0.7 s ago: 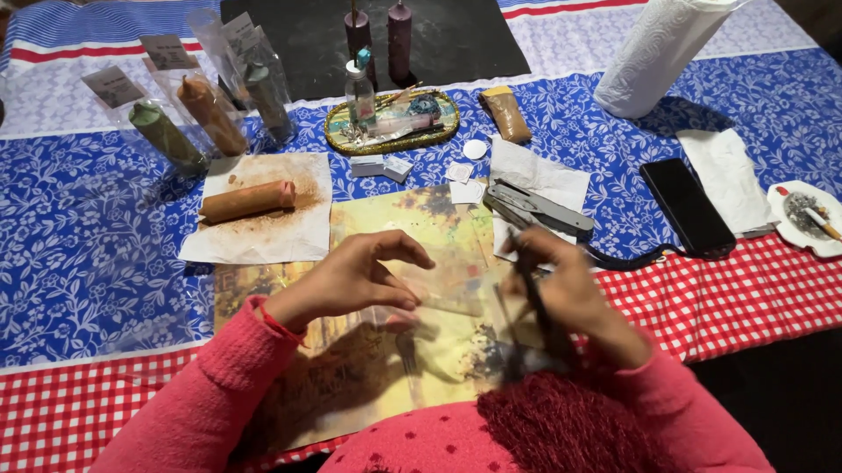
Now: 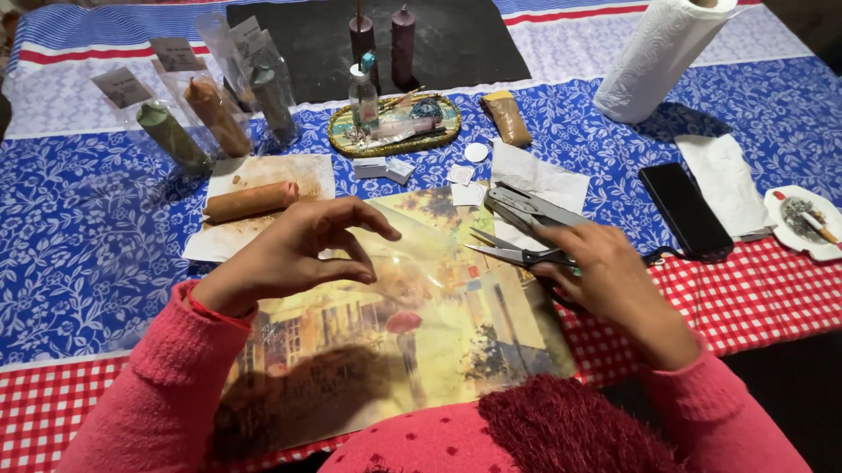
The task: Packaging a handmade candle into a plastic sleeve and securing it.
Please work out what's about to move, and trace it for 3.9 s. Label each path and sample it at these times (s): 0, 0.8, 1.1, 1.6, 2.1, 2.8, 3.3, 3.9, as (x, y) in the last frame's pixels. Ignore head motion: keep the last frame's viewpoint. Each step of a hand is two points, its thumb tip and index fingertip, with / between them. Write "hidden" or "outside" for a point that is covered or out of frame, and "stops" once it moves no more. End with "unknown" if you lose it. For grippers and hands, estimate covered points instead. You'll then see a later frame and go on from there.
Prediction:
clear plastic sleeve: (410, 260) (428, 242) (414, 243) (406, 265) (403, 265) (404, 275) (400, 283) (389, 316)
left hand: (370, 273)/(391, 233) (280, 294)/(283, 273) (332, 269)/(330, 231) (402, 242)/(395, 235) (398, 237)/(387, 235) (396, 246)/(390, 249) (391, 255)/(375, 259) (384, 249)/(371, 270)
right hand: (536, 276)/(536, 229) (466, 194)/(458, 193) (449, 213)/(448, 207) (415, 238)/(417, 239) (417, 225)/(414, 232) (412, 233)/(414, 235) (425, 262)/(452, 265) (448, 318)/(417, 316)

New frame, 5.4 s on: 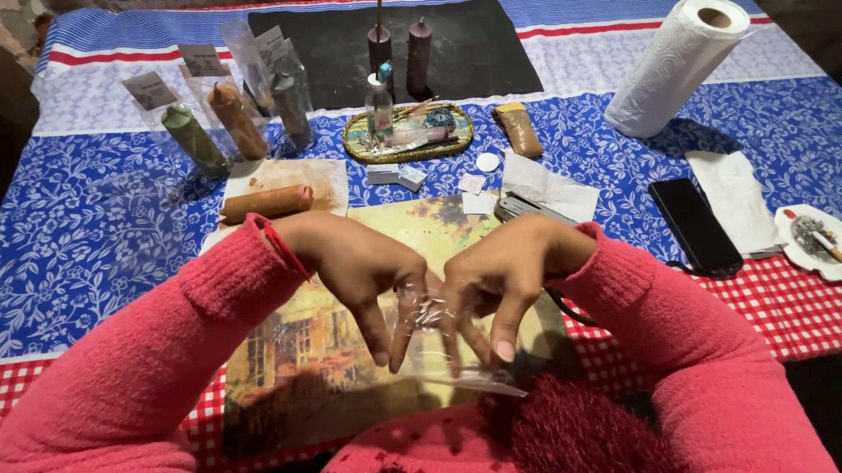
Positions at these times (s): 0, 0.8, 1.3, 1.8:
clear plastic sleeve: (445, 344) (434, 325) (436, 292) (431, 320)
left hand: (377, 372)/(395, 373) (381, 369)/(407, 374) (384, 342)/(398, 327) (385, 344)/(396, 344)
right hand: (512, 364)/(485, 368) (507, 357)/(481, 343) (502, 349)/(476, 352) (500, 366)/(495, 343)

